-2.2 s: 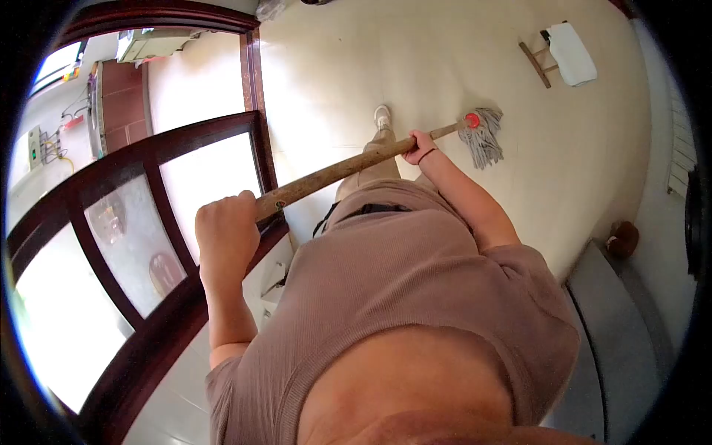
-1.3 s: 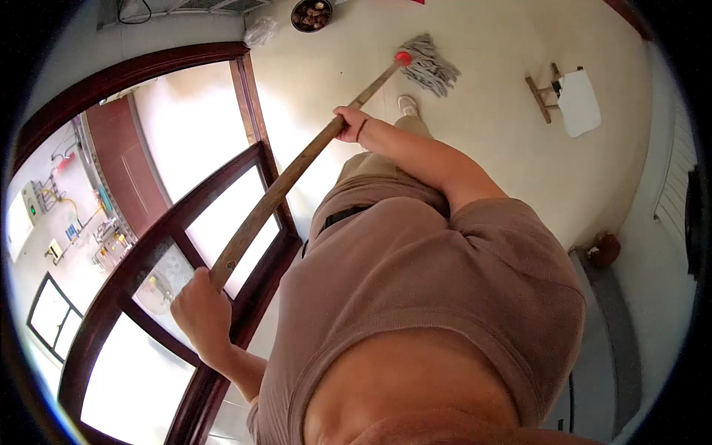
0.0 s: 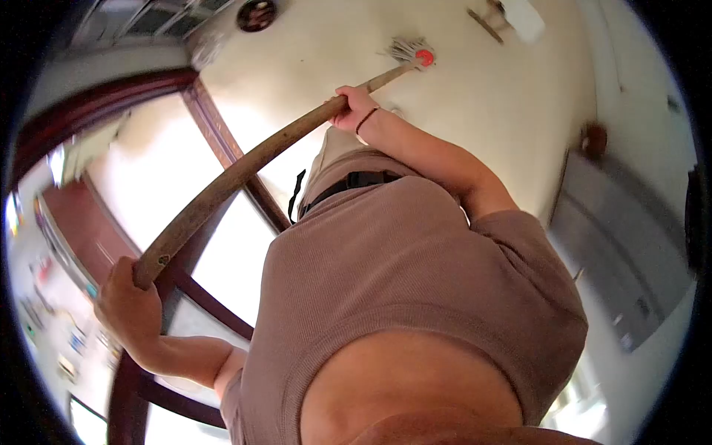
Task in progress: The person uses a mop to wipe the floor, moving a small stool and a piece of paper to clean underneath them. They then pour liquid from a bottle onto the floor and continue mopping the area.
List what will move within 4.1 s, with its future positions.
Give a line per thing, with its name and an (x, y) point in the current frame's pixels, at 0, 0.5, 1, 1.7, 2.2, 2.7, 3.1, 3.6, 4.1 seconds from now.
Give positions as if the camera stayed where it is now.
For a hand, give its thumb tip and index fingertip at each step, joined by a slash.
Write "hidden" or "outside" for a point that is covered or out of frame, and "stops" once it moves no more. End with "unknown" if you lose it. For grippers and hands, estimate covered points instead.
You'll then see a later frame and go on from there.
wooden-handled string mop: (327, 111) (475, 206) (507, 252) (526, 277) (511, 303) (512, 318) (497, 336) (484, 338) (496, 330)
left hand: (135, 275)/(133, 271) (342, 306)/(353, 308) (573, 279)/(575, 274) (594, 254)/(595, 254) (563, 297)/(564, 297) (554, 307)/(554, 307) (523, 326)/(524, 327) (496, 348)/(496, 347) (509, 347)/(509, 346)
right hand: (337, 87)/(337, 92) (459, 164)/(451, 163) (494, 220)/(490, 218) (512, 259)/(511, 257) (503, 290)/(503, 287) (506, 306)/(506, 304) (490, 326)/(490, 326) (478, 325)/(475, 324) (490, 313)/(488, 311)

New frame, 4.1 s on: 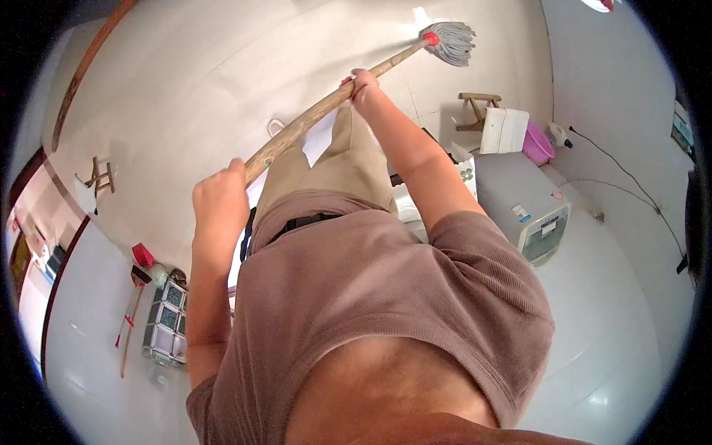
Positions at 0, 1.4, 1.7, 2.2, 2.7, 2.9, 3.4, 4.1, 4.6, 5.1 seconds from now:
wooden-handled string mop: (339, 96) (224, 149) (352, 56) (500, 64) (457, 85) (408, 94) (219, 188) (163, 263) (235, 174) (363, 157)
left hand: (237, 183)/(236, 176) (161, 295)/(155, 283) (234, 161)/(234, 153) (478, 79)/(478, 76) (403, 93)/(403, 88) (315, 114)/(319, 109) (139, 271)/(141, 265) (142, 363)/(138, 358) (167, 286)/(167, 283) (286, 237)/(286, 237)
right hand: (355, 67)/(351, 73) (225, 119)/(230, 119) (346, 34)/(346, 39) (493, 47)/(487, 50) (454, 71)/(447, 75) (415, 75)/(406, 80) (242, 147)/(237, 155) (163, 235)/(166, 233) (248, 124)/(250, 127) (377, 112)/(374, 115)

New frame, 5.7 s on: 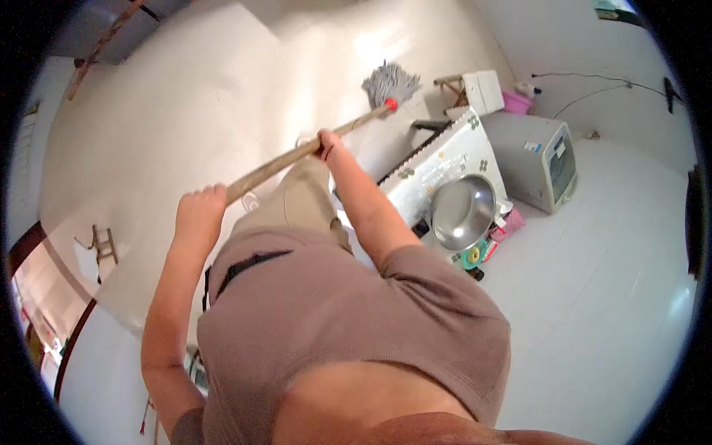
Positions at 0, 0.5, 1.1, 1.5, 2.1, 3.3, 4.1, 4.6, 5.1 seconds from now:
wooden-handled string mop: (309, 148) (184, 243) (179, 219) (258, 148) (303, 165) (160, 247) (288, 257) (289, 284) (181, 288)
left hand: (213, 201)/(216, 198) (120, 334)/(121, 328) (120, 331)/(117, 320) (133, 209)/(138, 199) (206, 177)/(211, 175) (58, 335)/(55, 320) (204, 258)/(210, 255) (237, 276)/(237, 274) (92, 313)/(96, 308)
right hand: (318, 129)/(313, 133) (198, 213)/(197, 216) (185, 193)/(186, 195) (273, 132)/(271, 136) (322, 155)/(319, 159) (169, 220)/(170, 222) (301, 238)/(300, 241) (300, 266)/(297, 267) (192, 258)/(189, 259)

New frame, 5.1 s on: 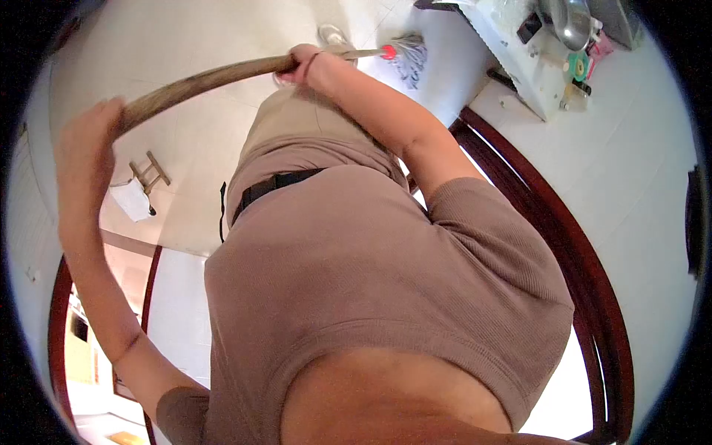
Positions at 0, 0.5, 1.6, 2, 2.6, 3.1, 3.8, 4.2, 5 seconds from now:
wooden-handled string mop: (279, 63) (219, 107) (435, 98) (316, 124) (192, 206) (337, 113) (397, 156) (310, 163) (167, 237)
left hand: (89, 139)/(98, 123) (82, 277)/(79, 259) (382, 122)/(384, 119) (206, 213)/(212, 204) (159, 349)/(153, 340) (234, 220)/(240, 211) (331, 172)/(333, 171) (200, 209)/(204, 205) (148, 357)/(137, 346)
right hand: (278, 56)/(272, 61) (220, 83)/(221, 85) (426, 75)/(420, 79) (317, 95)/(314, 99) (185, 171)/(187, 171) (326, 78)/(325, 79) (394, 132)/(391, 133) (319, 132)/(317, 134) (168, 195)/(170, 196)

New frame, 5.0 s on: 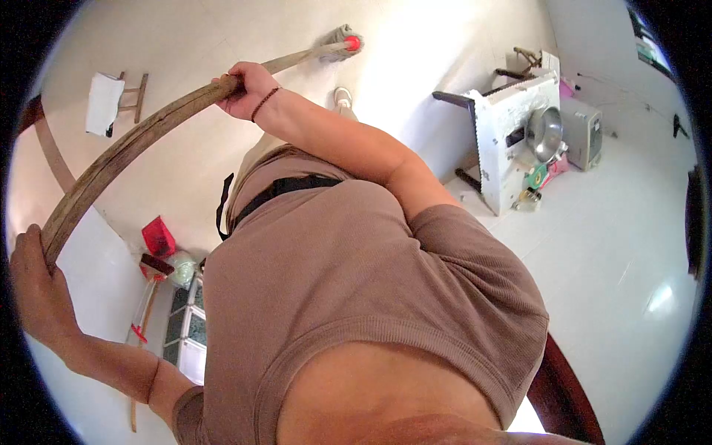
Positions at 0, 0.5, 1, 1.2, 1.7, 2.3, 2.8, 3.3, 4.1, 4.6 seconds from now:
wooden-handled string mop: (214, 92) (349, 39) (421, 22) (397, 31) (321, 148) (304, 279) (282, 315) (322, 342) (332, 348) (306, 298)
left hand: (34, 258)/(31, 220) (175, 117)/(178, 90) (382, 37)/(378, 37) (358, 67)/(354, 68) (320, 281)/(317, 277) (355, 358)/(353, 356) (334, 375)/(332, 374) (391, 385)/(386, 387) (396, 375)/(393, 377) (352, 355)/(348, 355)
right hand: (232, 67)/(231, 71) (353, 31)/(352, 32) (413, 20)/(416, 22) (385, 27)/(387, 29) (314, 120)/(311, 127) (292, 247)/(293, 246) (279, 290)/(277, 288) (315, 325)/(314, 322) (315, 326)/(315, 326) (288, 273)/(290, 272)

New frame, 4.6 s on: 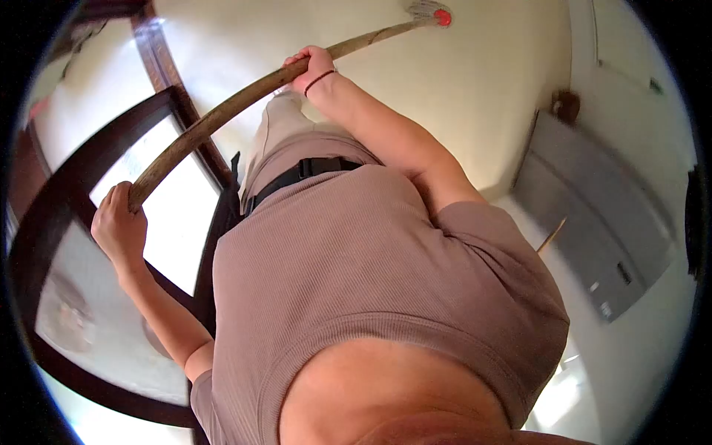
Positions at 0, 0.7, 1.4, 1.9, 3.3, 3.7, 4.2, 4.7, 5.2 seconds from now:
wooden-handled string mop: (284, 76) (462, 177) (407, 154) (265, 96) (421, 135) (452, 198) (425, 236) (419, 205) (302, 102)
left hand: (126, 192)/(125, 181) (466, 145)/(467, 143) (442, 130)/(440, 132) (88, 181)/(91, 179) (430, 166)/(435, 159) (492, 211)/(493, 210) (446, 244)/(446, 242) (448, 203)/(449, 201) (174, 47)/(187, 39)
right hand: (301, 47)/(304, 51) (448, 165)/(448, 171) (381, 136)/(381, 137) (273, 77)/(269, 77) (408, 98)/(404, 98) (440, 166)/(437, 166) (416, 220)/(413, 219) (406, 188)/(401, 183) (303, 86)/(292, 87)

